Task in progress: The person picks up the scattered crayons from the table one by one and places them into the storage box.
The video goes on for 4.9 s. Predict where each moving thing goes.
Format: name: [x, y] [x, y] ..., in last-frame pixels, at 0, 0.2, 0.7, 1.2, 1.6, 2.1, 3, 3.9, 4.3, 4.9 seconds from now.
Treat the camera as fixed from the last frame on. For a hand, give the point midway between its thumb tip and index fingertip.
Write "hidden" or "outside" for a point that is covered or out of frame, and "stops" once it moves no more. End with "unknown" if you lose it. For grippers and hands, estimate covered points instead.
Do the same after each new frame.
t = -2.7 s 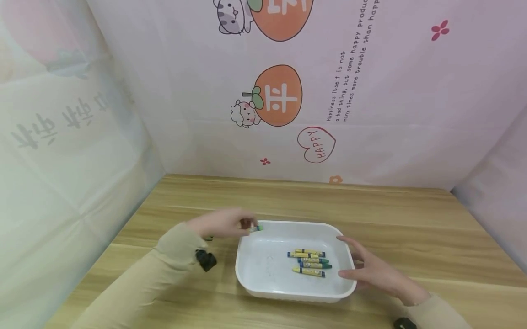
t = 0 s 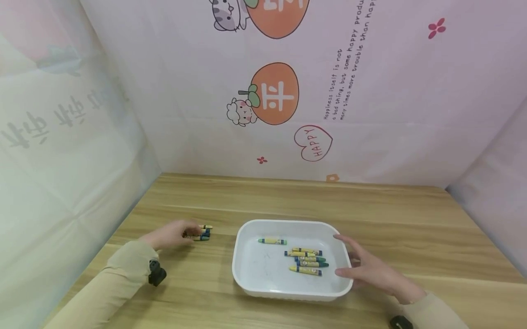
teal crayon: [198, 239] [198, 240] [197, 242] [196, 238] [225, 226] [276, 235] [274, 250] stops
dark blue crayon: [203, 235] [203, 235] [203, 235] [203, 235] [203, 235] [203, 235] [203, 235] [203, 235] [196, 237] [194, 241]
left hand: [204, 239] [204, 244] [203, 247] [207, 238] [234, 227] [282, 237] [281, 234] [214, 229] [205, 235] [204, 243]

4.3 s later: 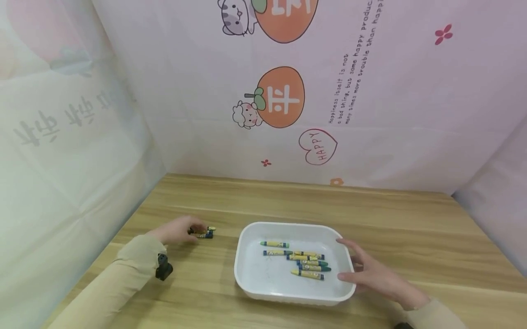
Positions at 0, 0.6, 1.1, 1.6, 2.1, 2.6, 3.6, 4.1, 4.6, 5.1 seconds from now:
dark blue crayon: [201, 236] [199, 241] [198, 244] [214, 228] [268, 224] [283, 253] [278, 262] stops
left hand: [208, 235] [207, 243] [208, 246] [224, 228] [277, 228] [290, 256] [260, 226] [222, 231] [212, 231] [209, 238]

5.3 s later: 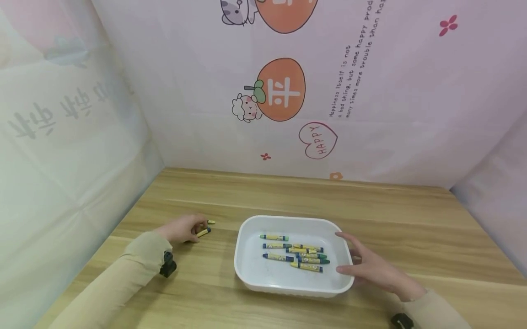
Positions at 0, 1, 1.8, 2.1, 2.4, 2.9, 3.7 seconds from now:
dark teal crayon: [201, 234] [269, 225] [272, 250] stops
pale yellow crayon: [208, 222] [208, 222] [208, 222] [208, 222] [208, 222] [206, 220] [226, 213]
left hand: [208, 236] [276, 229] [285, 239] [263, 218] [238, 206] [217, 222] [235, 215]

